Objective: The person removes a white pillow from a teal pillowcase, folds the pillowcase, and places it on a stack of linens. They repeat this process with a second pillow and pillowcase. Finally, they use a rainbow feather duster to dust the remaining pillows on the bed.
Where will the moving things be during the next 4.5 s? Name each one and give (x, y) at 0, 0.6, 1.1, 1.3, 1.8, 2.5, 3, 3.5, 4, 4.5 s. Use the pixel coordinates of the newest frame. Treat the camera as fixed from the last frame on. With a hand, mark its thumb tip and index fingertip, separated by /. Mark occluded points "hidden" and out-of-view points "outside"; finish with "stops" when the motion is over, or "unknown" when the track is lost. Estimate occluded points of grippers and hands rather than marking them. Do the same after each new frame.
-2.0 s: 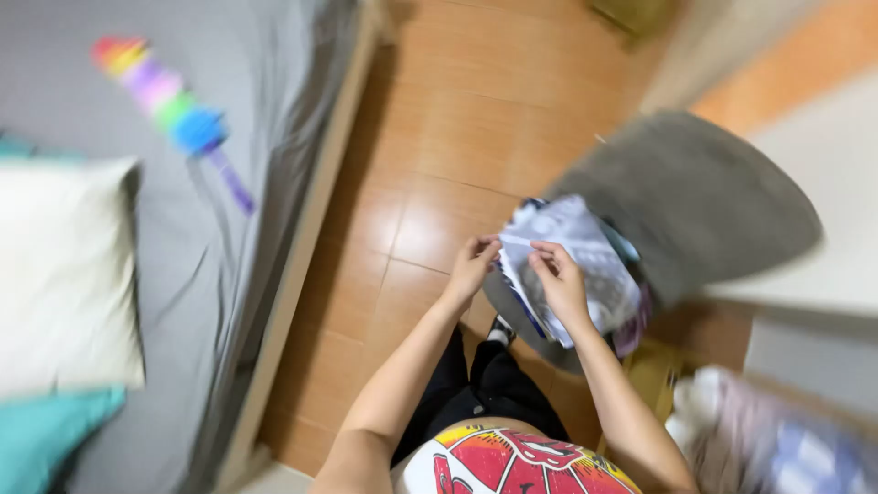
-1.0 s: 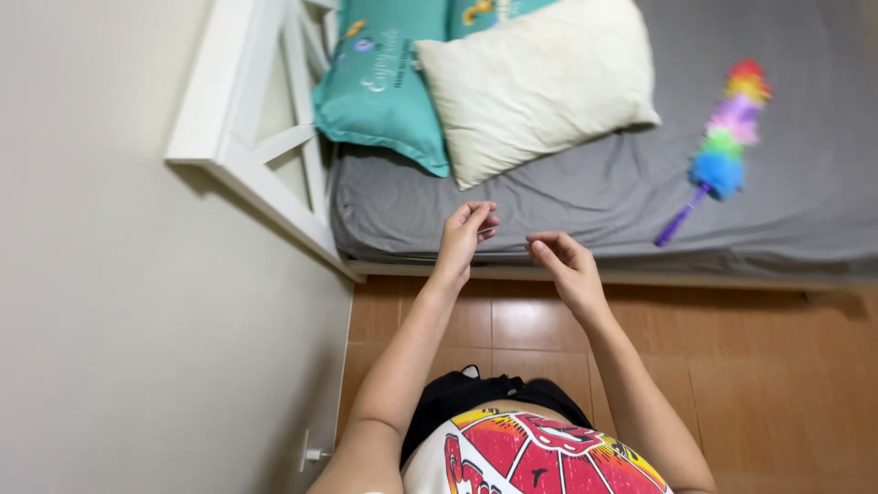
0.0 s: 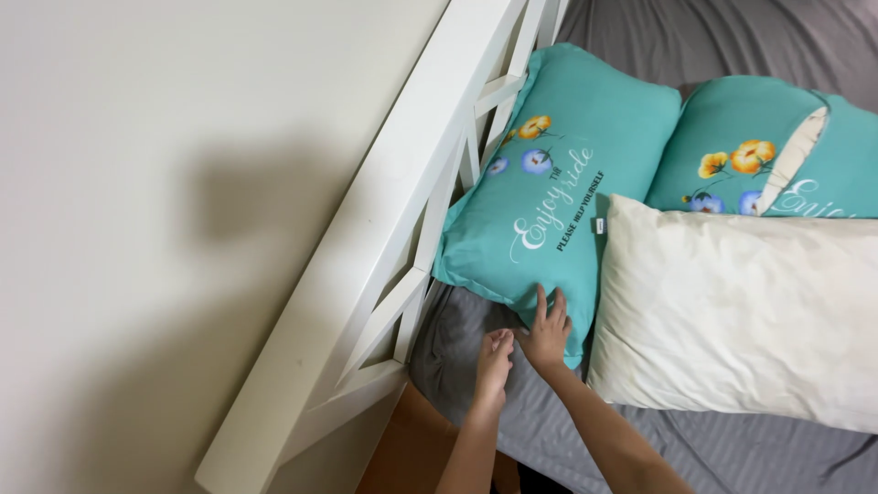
teal floral pillowcase: (556, 185) (565, 160) (660, 210) (739, 256) (671, 235) (654, 214) (662, 215) (757, 268) (758, 211) (677, 221)
white pillow with blue tag: hidden hidden hidden hidden hidden (571, 337) (558, 331) (572, 247) (767, 366) (690, 361)
left hand: (509, 332)/(510, 332) (503, 255)/(494, 265) (776, 268)/(751, 280) outside/(877, 242) (580, 279)/(539, 257) (560, 258)/(562, 264) (539, 306)/(529, 300) (533, 213)/(539, 204) (877, 311)/(862, 303) (820, 349)/outside
right hand: (511, 328)/(544, 283) (517, 330)/(548, 279) (740, 350)/(760, 321) outside (840, 227)/outside (812, 219)/(846, 186) (724, 276)/(857, 195) outside (815, 343)/(858, 330) (738, 273)/(748, 268)

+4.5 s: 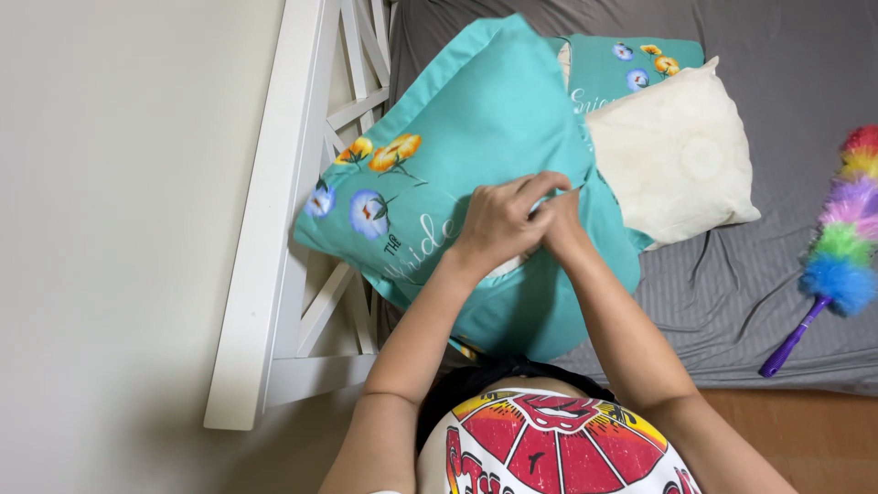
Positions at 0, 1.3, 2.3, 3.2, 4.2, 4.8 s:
teal floral pillowcase: (466, 172) (453, 225) (443, 240) (425, 238) (420, 212) (492, 314)
white pillow with blue tag: (510, 261) (516, 255) (549, 242) (569, 225) (522, 269) (587, 222)
left hand: (543, 203)/(563, 186) (530, 196)/(533, 181) (506, 183)/(511, 164) (507, 245)/(477, 199) (404, 200)/(403, 196) (456, 214)/(461, 202)
right hand: (528, 192)/(533, 186) (519, 227)/(551, 212) (578, 245)/(605, 227) (512, 204)/(533, 169) (455, 268)/(479, 268) (588, 218)/(648, 231)

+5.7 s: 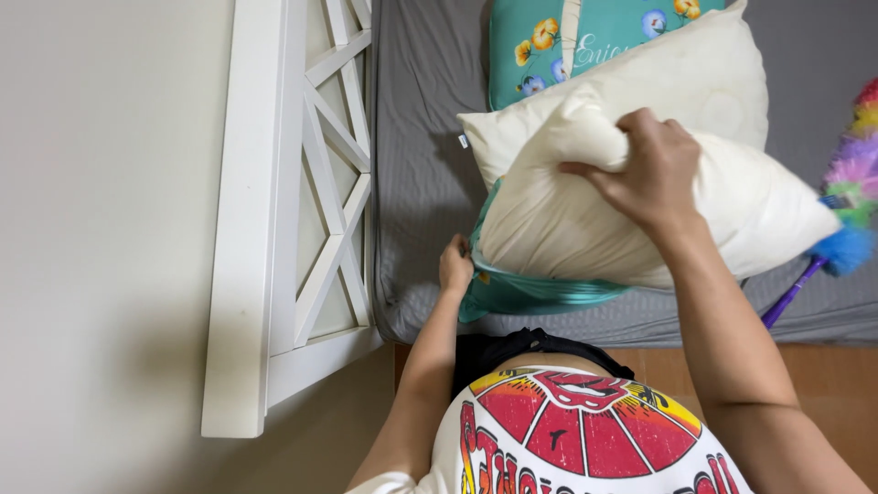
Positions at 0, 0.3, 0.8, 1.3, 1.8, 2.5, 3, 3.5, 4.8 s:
teal floral pillowcase: (528, 292) (554, 287) (554, 287) (554, 287) (542, 254) (518, 269) (496, 278) (538, 280) (544, 224)
white pillow with blue tag: (638, 199) (673, 191) (599, 147) (498, 116) (454, 121) (421, 138) (427, 162) (460, 113) (438, 126)
left hand: (468, 244)/(465, 241) (481, 199)/(466, 182) (564, 181)/(519, 122) (514, 176)/(510, 152) (491, 173)/(451, 150) (462, 159)/(432, 139) (383, 131)/(334, 109) (510, 205)/(502, 193) (436, 93)/(446, 130)
right hand: (563, 168)/(622, 135) (574, 143)/(630, 90) (702, 118)/(730, 101) (607, 157)/(614, 140) (511, 203)/(517, 184) (476, 207)/(485, 190) (511, 289)/(518, 277) (514, 234)/(534, 228) (515, 249)/(556, 240)

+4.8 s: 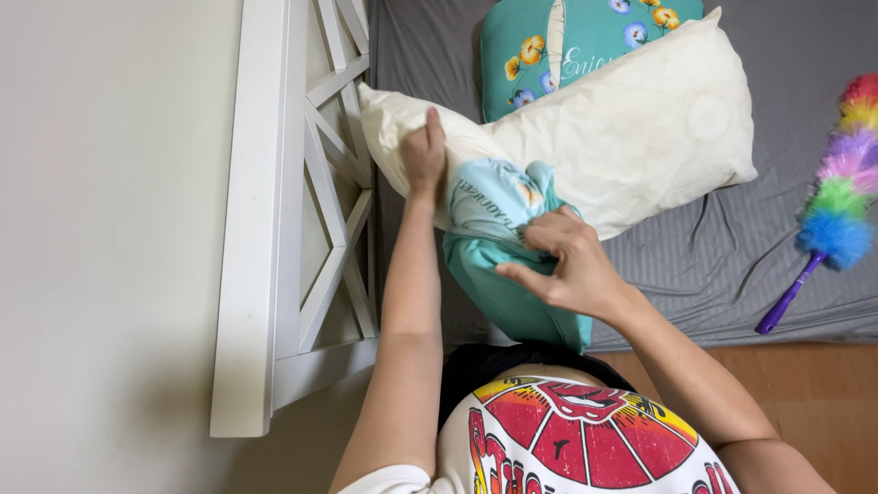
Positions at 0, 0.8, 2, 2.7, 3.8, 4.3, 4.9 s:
teal floral pillowcase: (514, 254) (580, 212) (603, 195) (589, 195) (717, 174) (694, 180) (689, 155)
white pillow with blue tag: (432, 148) (477, 172) (491, 135) stops
left hand: (433, 115)/(444, 150) (505, 140)/(519, 120) (523, 193)/(535, 177) (536, 209)/(504, 166) (529, 160)/(529, 165) (579, 171)/(561, 170) (626, 146)/(610, 137)
right hand: (504, 270)/(544, 262) (545, 195)/(577, 176) (643, 155)/(664, 158) (619, 198)/(599, 197) outside (803, 151)/(828, 115) (625, 221)/(647, 160)

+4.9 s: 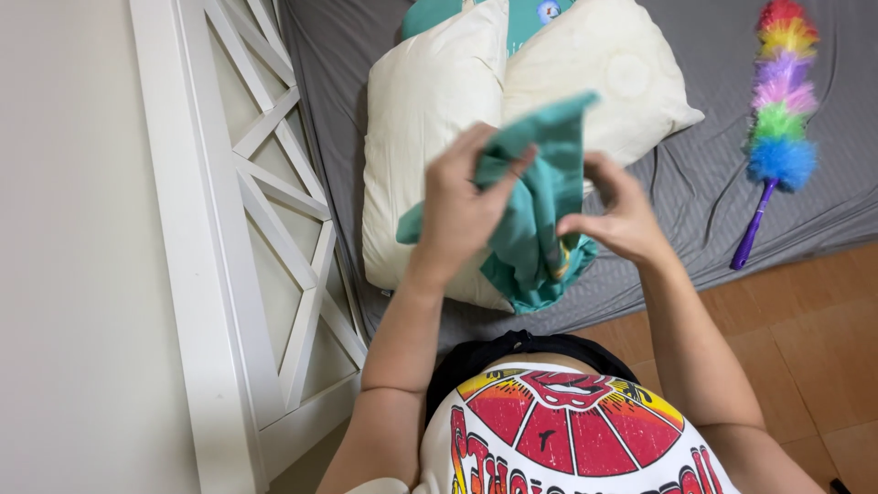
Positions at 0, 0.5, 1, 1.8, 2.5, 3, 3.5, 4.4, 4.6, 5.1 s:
teal floral pillowcase: (532, 206) (495, 203) (511, 201) (596, 229) (805, 348) (862, 448) outside (865, 472) (830, 425) (813, 388)
left hand: (537, 156)/(522, 148) (464, 133)/(380, 86) (537, 206)/(526, 203) (660, 263)/(643, 222) (742, 229)/(761, 217) (847, 265)/(839, 259) outside (843, 360)/(820, 367) (863, 346)/(862, 358) outside
right hand: (562, 221)/(570, 158) (585, 184)/(574, 184) (618, 135)/(594, 142) (821, 204)/(844, 207) outside outside outside outside outside (850, 479)/outside

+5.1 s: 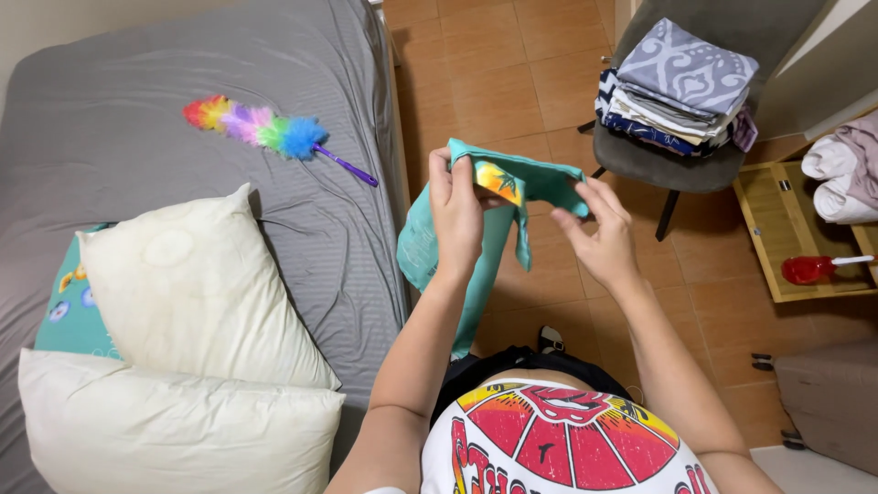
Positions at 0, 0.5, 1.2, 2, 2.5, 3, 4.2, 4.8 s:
teal floral pillowcase: (480, 220) (487, 221) (527, 214) (474, 240) (302, 232) (33, 109) (341, 243) (257, 205)
left hand: (461, 154)/(470, 155) (407, 157)/(412, 159) (430, 180)/(438, 168) (407, 230)/(397, 222) (175, 212)/(164, 211) outside (393, 361)/(396, 350) (234, 228)/(232, 228)
right hand: (561, 213)/(570, 189) (574, 210)/(559, 195) (615, 176)/(609, 161) (517, 167)/(504, 147) (286, 107)/(270, 102) outside (421, 281)/(418, 279) (290, 170)/(290, 166)

